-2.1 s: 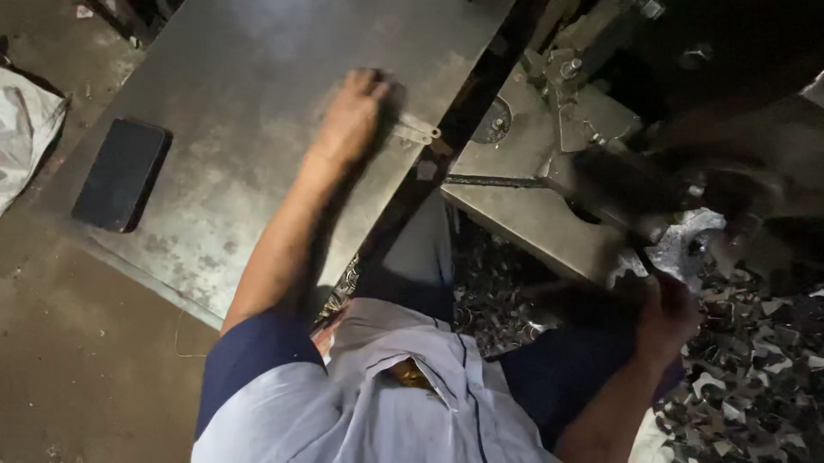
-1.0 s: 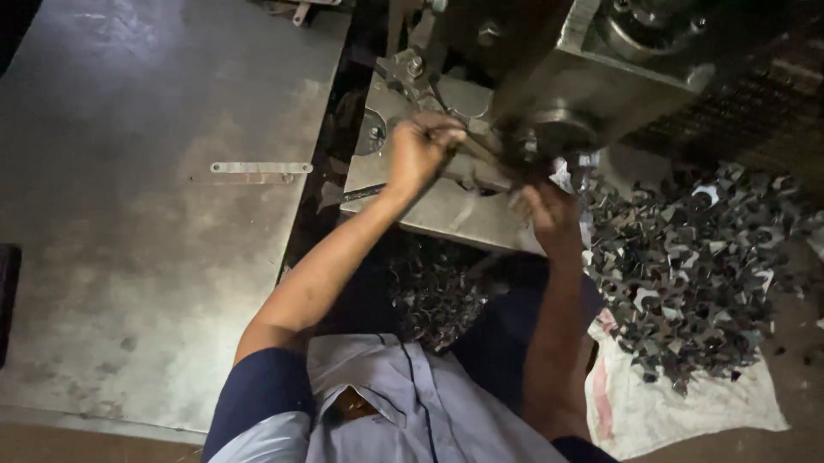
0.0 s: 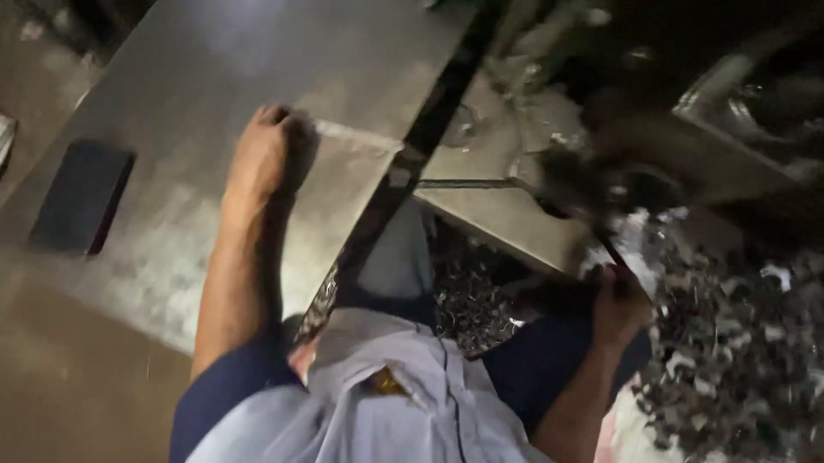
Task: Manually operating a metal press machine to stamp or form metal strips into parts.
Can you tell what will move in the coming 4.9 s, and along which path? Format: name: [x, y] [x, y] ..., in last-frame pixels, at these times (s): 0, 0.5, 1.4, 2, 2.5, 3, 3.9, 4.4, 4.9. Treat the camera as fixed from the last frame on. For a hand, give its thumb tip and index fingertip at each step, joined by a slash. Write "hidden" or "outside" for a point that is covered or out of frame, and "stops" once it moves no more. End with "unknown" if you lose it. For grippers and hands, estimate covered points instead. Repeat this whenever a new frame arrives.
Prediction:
dark flat metal strip: [335, 145] [418, 122] [594, 146] hidden hidden hidden hidden hidden hidden
shiny flat metal strip: [353, 135] [353, 135] [353, 135] [374, 125] [566, 188] [601, 150] hidden hidden hidden
left hand: [308, 137]/[304, 125] [405, 130]/[423, 99] [544, 160]/[573, 146] [336, 128]/[326, 115] [527, 143]/[535, 136] [569, 155]/[571, 142] [376, 70]/[370, 42] [378, 77]/[369, 48] [377, 78]/[367, 49]
right hand: [609, 269]/[612, 267] [581, 219]/[599, 214] [643, 203]/[654, 200] [609, 261]/[613, 253] [579, 199]/[593, 179] [652, 203]/[663, 203] [439, 145]/[448, 126] outside outside

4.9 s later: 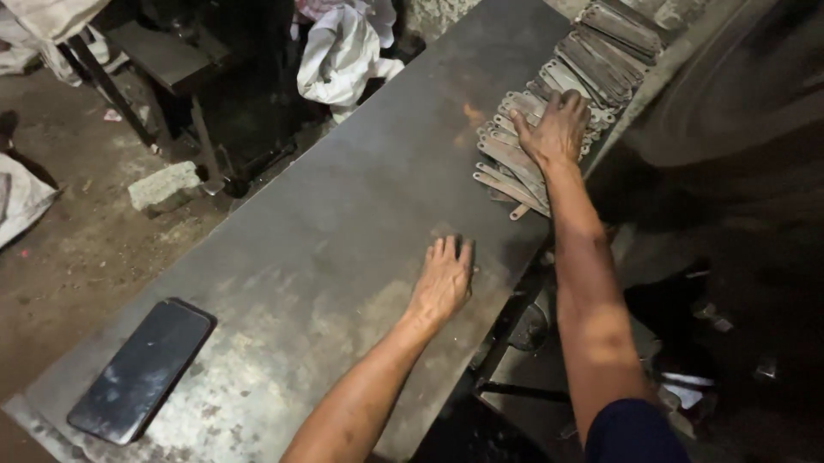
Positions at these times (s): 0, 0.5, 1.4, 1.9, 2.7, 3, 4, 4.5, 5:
pile of flat metal strips: [525, 154] [512, 176] [481, 206] [479, 217] [444, 277] [442, 265] [441, 272] [439, 330] [410, 340]
left hand: [470, 268]/[467, 238] [474, 267]/[463, 236] [454, 256]/[446, 220] [458, 253]/[444, 217] [412, 226]/[409, 198] [427, 234]/[424, 211] [427, 233]/[414, 204] [408, 300]/[394, 269] [376, 219]/[365, 193]
right hand: [512, 111]/[559, 88] [491, 154]/[537, 128] [500, 133]/[537, 110] [471, 167]/[511, 152] [426, 220]/[452, 203] [490, 177]/[538, 162] [462, 197]/[487, 177] [450, 241]/[482, 222] [451, 229]/[472, 215]

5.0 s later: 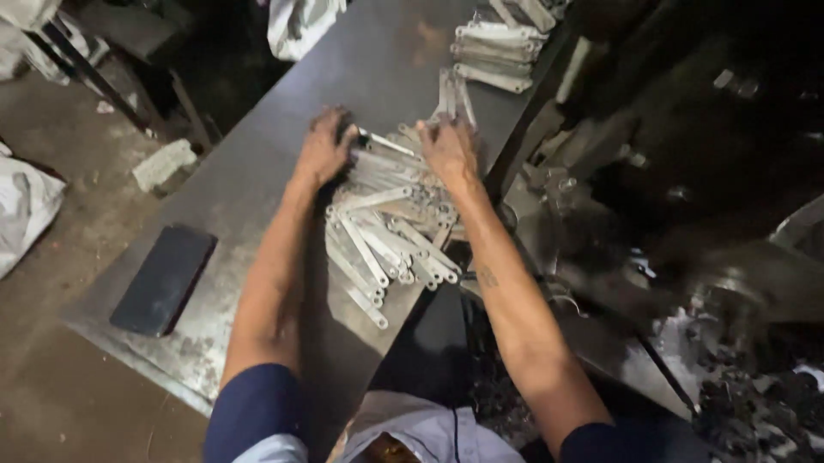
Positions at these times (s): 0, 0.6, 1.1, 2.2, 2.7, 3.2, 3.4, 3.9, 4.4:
small bunch of metal strips: [455, 100] [450, 90] [454, 99] [473, 147] [406, 186] [408, 187] [418, 188] [402, 182] hidden
left hand: [354, 131]/[343, 112] [358, 130]/[350, 109] [358, 134]/[349, 114] [358, 132]/[348, 110] [360, 130]/[360, 116] [365, 134]/[366, 119] [364, 132]/[365, 119] [356, 129]/[360, 119] [352, 130]/[358, 114]
right hand: [418, 125]/[439, 116] [437, 110]/[457, 100] [458, 120]/[473, 115] [476, 151]/[468, 148] [414, 184]/[406, 174] [403, 182]/[409, 175] [400, 186]/[412, 178] [435, 211]/[439, 202] [417, 189]/[429, 161]

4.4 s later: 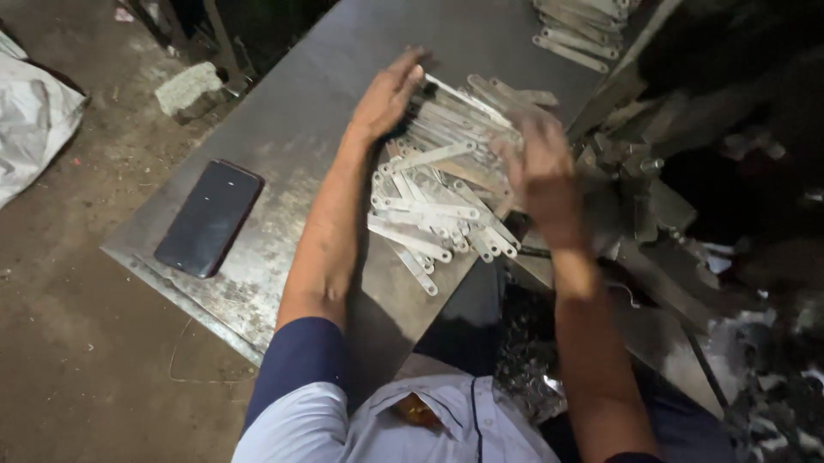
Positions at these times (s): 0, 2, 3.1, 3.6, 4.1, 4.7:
pile of flat metal strips: [448, 174] [448, 174] [456, 153] [445, 154] [438, 167] [473, 155]
rusty flat metal strip: hidden hidden [503, 176] [485, 180] [529, 191] [464, 184]
right hand: [489, 147]/[506, 116] [491, 82]/[479, 71] [516, 186]/[523, 159] [512, 191]/[487, 173] [523, 213]/[532, 195] [490, 209]/[489, 195]

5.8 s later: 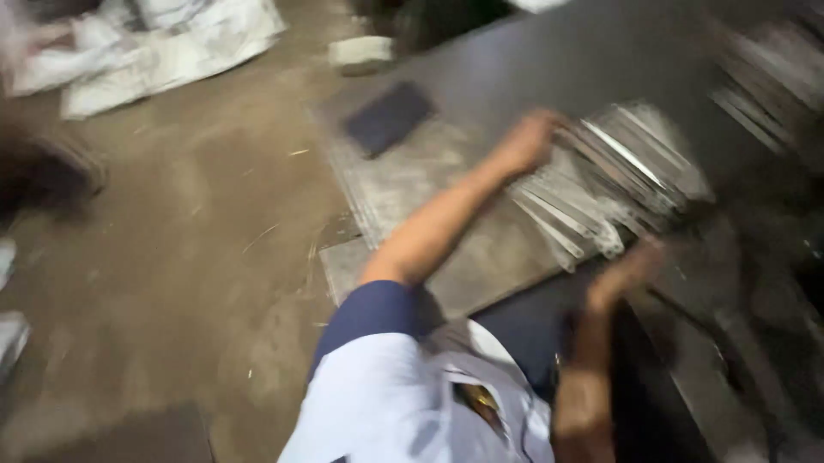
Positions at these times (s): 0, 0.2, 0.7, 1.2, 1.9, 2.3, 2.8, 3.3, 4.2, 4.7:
gray metal strip: [586, 161] [606, 157] [608, 143] [598, 151] [617, 149] [598, 163] [716, 355] outside hidden hidden
left hand: [542, 141]/[569, 121] [580, 135]/[584, 124] [588, 113]/[592, 108] [592, 124]/[595, 120] [590, 116]/[599, 120] [598, 128]/[603, 128] [718, 318]/[731, 319] [799, 315]/[817, 315] [679, 285]/[717, 278] [532, 175]/[537, 167]
right hand: [636, 245]/[660, 234] [619, 233]/[659, 224] [681, 222]/[711, 215] [636, 216]/[653, 184] [658, 275]/[690, 265] [621, 337]/[630, 324] [790, 356]/outside outside outside [753, 460]/[755, 456]

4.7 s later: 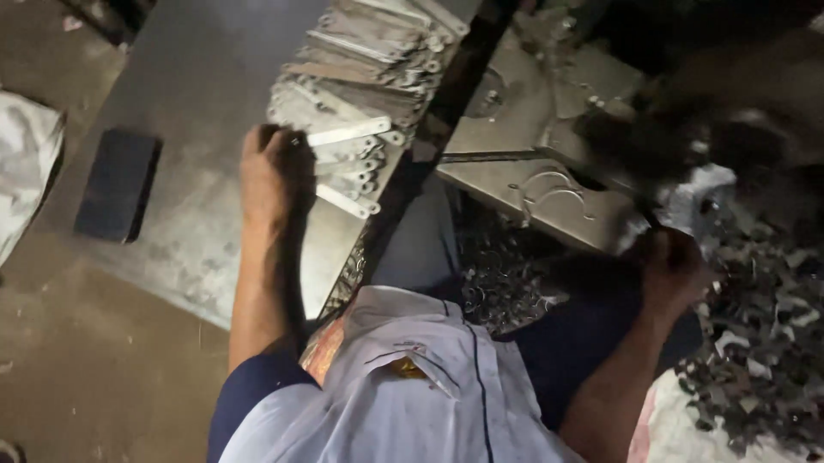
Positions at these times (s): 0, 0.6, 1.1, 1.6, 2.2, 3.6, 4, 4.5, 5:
shiny flat metal strip: [345, 131] [401, 131] [637, 141] [636, 98] hidden hidden hidden hidden hidden
gray metal strip: hidden hidden hidden hidden [335, 146] [650, 114] hidden hidden hidden
gray metal strip: hidden hidden hidden hidden hidden hidden [338, 147] [492, 161] [659, 135]
left hand: [303, 147]/[301, 136] [408, 130]/[420, 113] [616, 98]/[617, 96] [597, 114]/[597, 104] [307, 159]/[305, 147] [578, 138]/[613, 111] [308, 145]/[308, 136] [492, 138]/[506, 120] [620, 124]/[633, 114]
right hand: [662, 237]/[665, 231] [660, 233]/[667, 229] [695, 186]/[659, 173] [687, 164]/[705, 148] [675, 253]/[680, 256] [720, 207]/[725, 203] [682, 257]/[685, 254] [645, 188]/[672, 175] [722, 177]/[750, 173]

